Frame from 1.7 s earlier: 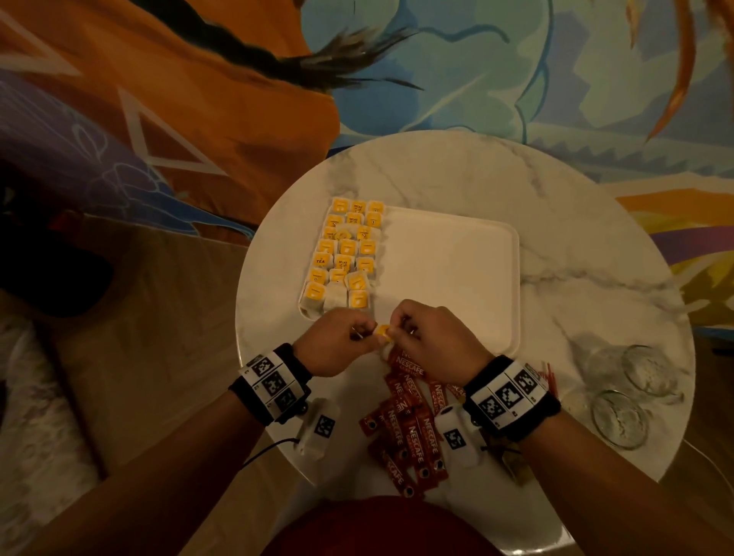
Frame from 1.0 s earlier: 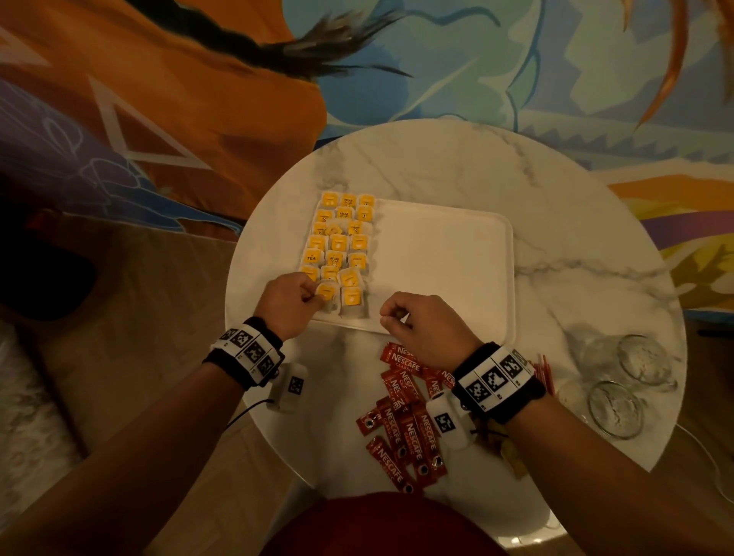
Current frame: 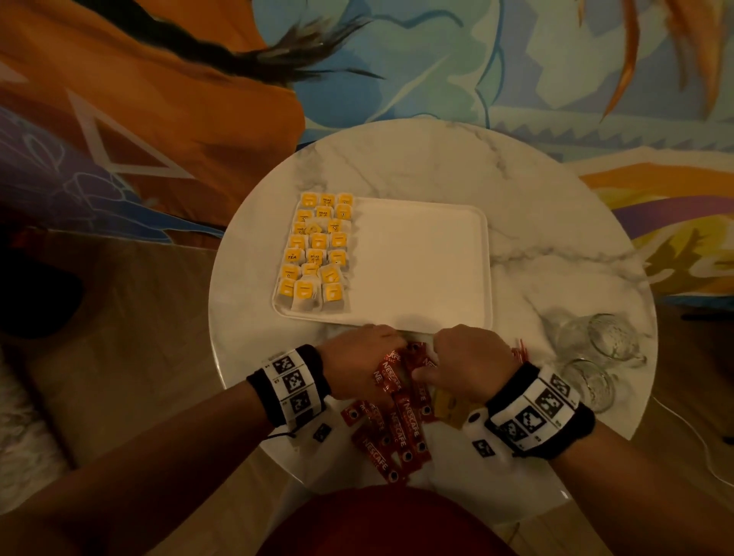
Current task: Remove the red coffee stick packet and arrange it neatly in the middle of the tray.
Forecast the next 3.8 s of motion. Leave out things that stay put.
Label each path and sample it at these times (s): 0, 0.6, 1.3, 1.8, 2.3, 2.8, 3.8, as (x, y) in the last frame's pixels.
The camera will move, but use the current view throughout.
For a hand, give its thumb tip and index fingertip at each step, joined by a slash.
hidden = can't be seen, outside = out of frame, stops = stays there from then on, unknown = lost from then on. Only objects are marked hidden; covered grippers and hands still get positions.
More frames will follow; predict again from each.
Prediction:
left hand: (396, 402)/(407, 350) (387, 380)/(394, 337) (361, 338)/(360, 346) (368, 314)/(375, 329) (363, 306)/(379, 305) (371, 309)/(382, 302) (323, 257)/(336, 262)
right hand: (412, 368)/(445, 362) (413, 371)/(416, 356) (421, 328)/(430, 338) (391, 335)/(394, 332) (386, 325)/(388, 326) (373, 324)/(373, 324) (409, 223)/(393, 228)

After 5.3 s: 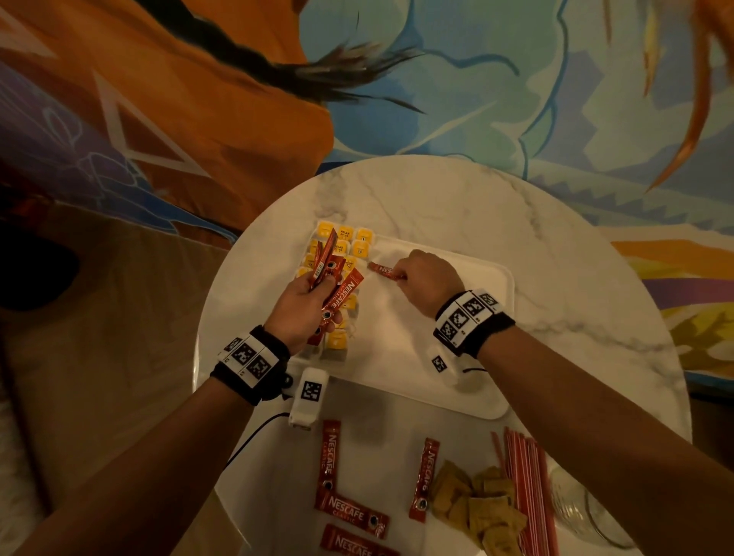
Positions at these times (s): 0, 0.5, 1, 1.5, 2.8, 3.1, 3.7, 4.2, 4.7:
red Nescafe coffee stick: (388, 272) (391, 248) (397, 247) stops
red Nescafe coffee stick: (342, 293) (342, 292) (353, 295) (395, 282) (392, 259) stops
red Nescafe coffee stick: hidden hidden hidden (364, 244) (361, 245) (359, 247) (360, 236) (365, 258) (375, 306)
left hand: (332, 275)/(344, 282) (333, 275)/(345, 281) (349, 269)/(358, 281) (355, 280)/(359, 280) (353, 262)/(353, 268) (344, 263)/(347, 267) (338, 250)/(343, 263) (358, 249)/(359, 254) (381, 286)/(380, 286)
right hand: (400, 274)/(398, 274) (405, 251)/(401, 249) (368, 277)/(370, 275) (382, 270)/(380, 251) (405, 250)/(408, 251) (375, 229)/(382, 226) (384, 217)/(381, 225) (382, 287)/(377, 281) (393, 271)/(386, 274)

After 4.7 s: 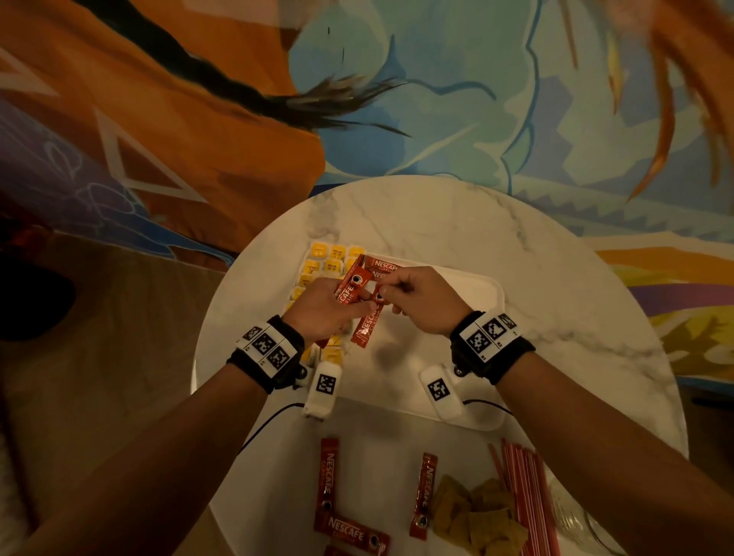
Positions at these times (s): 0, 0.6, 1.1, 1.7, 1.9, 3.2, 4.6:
red Nescafe coffee stick: (368, 322) (386, 292) (385, 287) (383, 285) (382, 284) (387, 287) (387, 287)
red Nescafe coffee stick: hidden (332, 276) (336, 283) (339, 295) (343, 295) (390, 298) hidden
left hand: (373, 303)/(372, 303) (352, 289)/(350, 287) (350, 281)/(351, 288) (344, 297)/(357, 291) (348, 298)/(354, 296) (339, 298)/(346, 307) (357, 313)/(363, 324)
right hand: (385, 288)/(378, 291) (412, 294)/(413, 306) (409, 285)/(408, 291) (392, 285)/(390, 283) (392, 285)/(392, 284) (411, 304)/(413, 305) (375, 304)/(368, 296)

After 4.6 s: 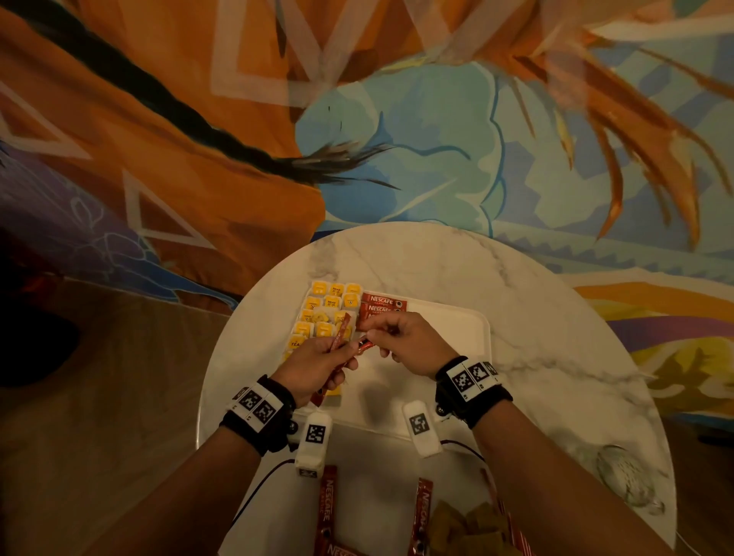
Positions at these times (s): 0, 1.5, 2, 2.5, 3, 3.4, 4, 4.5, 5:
red Nescafe coffee stick: (359, 345) (376, 337) stops
red Nescafe coffee stick: (339, 334) (342, 348) (359, 357) (379, 344) (375, 348) (371, 346) (367, 342) (376, 346) (376, 346)
red Nescafe coffee stick: (322, 387) (323, 387) (314, 395) (323, 382) (339, 382) (340, 385) (342, 385) (359, 363) (377, 353)
left hand: (354, 342)/(360, 353) (338, 354)/(351, 353) (343, 358)/(348, 357) (333, 354)/(344, 353) (336, 356)/(345, 350) (336, 360)/(343, 355) (336, 359)/(340, 355) (335, 355)/(339, 354) (340, 364)/(340, 364)
right hand: (370, 333)/(364, 327) (391, 336)/(398, 337) (380, 348)/(378, 349) (400, 346)/(400, 348) (394, 348)/(398, 349) (382, 342)/(380, 334) (377, 342)/(372, 332) (376, 341)/(374, 355) (402, 360)/(399, 364)

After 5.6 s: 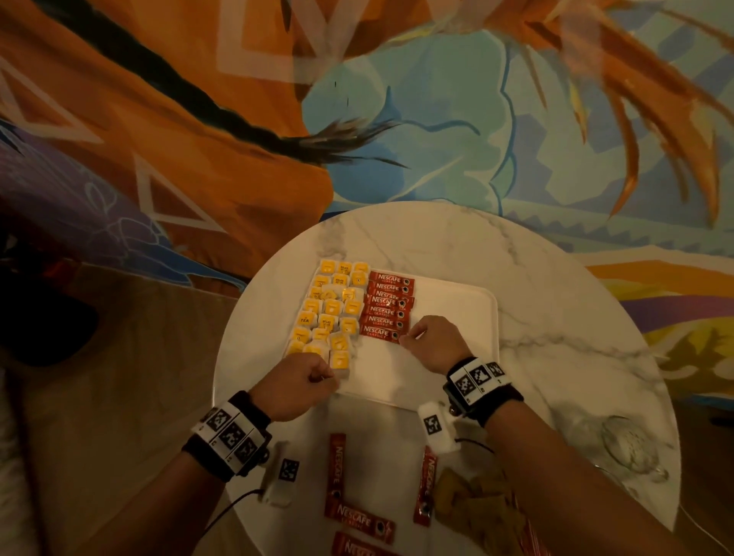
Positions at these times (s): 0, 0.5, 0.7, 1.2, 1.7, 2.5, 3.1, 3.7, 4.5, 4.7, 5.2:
red Nescafe coffee stick: (336, 472) (335, 473) (337, 469) (365, 429) (354, 421) (315, 439) (308, 439) (308, 427) (309, 387) (301, 379) (302, 369)
red Nescafe coffee stick: (425, 486) (426, 491) (427, 491) (423, 478) (395, 453) (319, 444) (313, 444) (317, 427) (318, 390) (311, 382) (311, 373)
red Nescafe coffee stick: (362, 520) (362, 520) (362, 520) (362, 520) (362, 520) (355, 509) (348, 494) (355, 444) (345, 404) (343, 391) (349, 390)
red Nescafe coffee stick: (362, 547) (362, 547) (362, 547) (362, 547) (362, 547) (369, 553) (352, 503) (360, 447) (354, 409) (357, 395) (380, 348)
left hand: (338, 380)/(331, 385) (343, 460)/(311, 451) (349, 463)/(323, 447) (363, 435)/(362, 443) (382, 444)/(363, 453) (319, 441)/(335, 431) (313, 441)/(326, 432) (335, 423)/(334, 443) (336, 398)/(340, 406) (330, 385)/(333, 385) (324, 375)/(331, 377)
right hand: (401, 336)/(410, 338) (412, 454)/(437, 438) (414, 472)/(437, 447) (405, 455)/(429, 436) (388, 426)/(410, 447) (351, 555)/(358, 498) (350, 514)/(368, 489) (356, 456)/(370, 459) (343, 419)/(342, 413) (354, 399)/(357, 390) (405, 348)/(400, 347)

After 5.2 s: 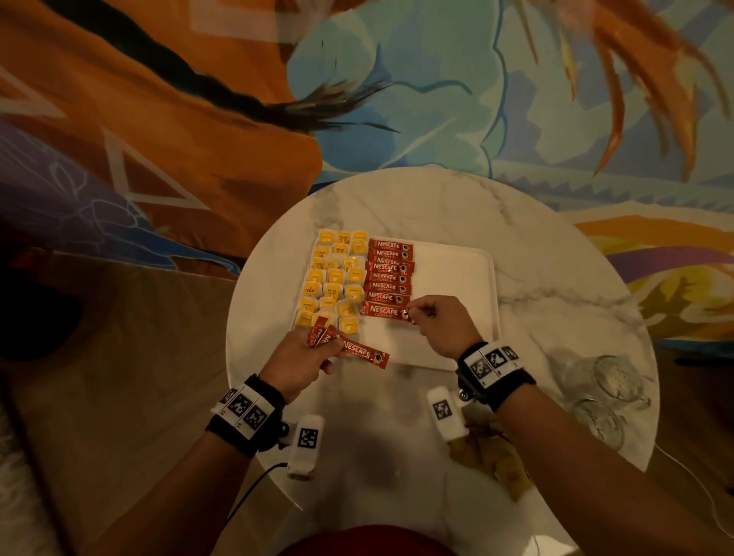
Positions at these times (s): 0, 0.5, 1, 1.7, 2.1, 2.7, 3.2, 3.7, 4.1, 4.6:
red Nescafe coffee stick: (317, 334) (309, 332) (312, 324) (325, 319) (326, 334) (334, 329) (349, 345) (341, 320) (331, 340) (339, 346)
red Nescafe coffee stick: (327, 337) (319, 334) (322, 326) (339, 324) (336, 341) (363, 339) (364, 365) (366, 329) (383, 324) (380, 322)
red Nescafe coffee stick: (362, 351) (355, 346) (360, 332) (386, 316) (382, 317) stops
left hand: (338, 339)/(344, 340) (332, 334)/(338, 332) (335, 329)/(340, 326) (348, 324)/(352, 326) (346, 338)/(354, 331) (355, 340)/(359, 344) (370, 359)/(373, 353) (360, 323)/(363, 323) (341, 317)/(356, 334) (350, 336)/(364, 344)
right hand: (412, 309)/(406, 308) (407, 302)/(404, 303) (385, 308)/(384, 321) (407, 317)/(404, 318) (396, 316)/(400, 316) (378, 327)/(375, 334) (377, 336)/(376, 329) (383, 342)/(379, 344) (404, 322)/(398, 323) (390, 315)/(389, 318)

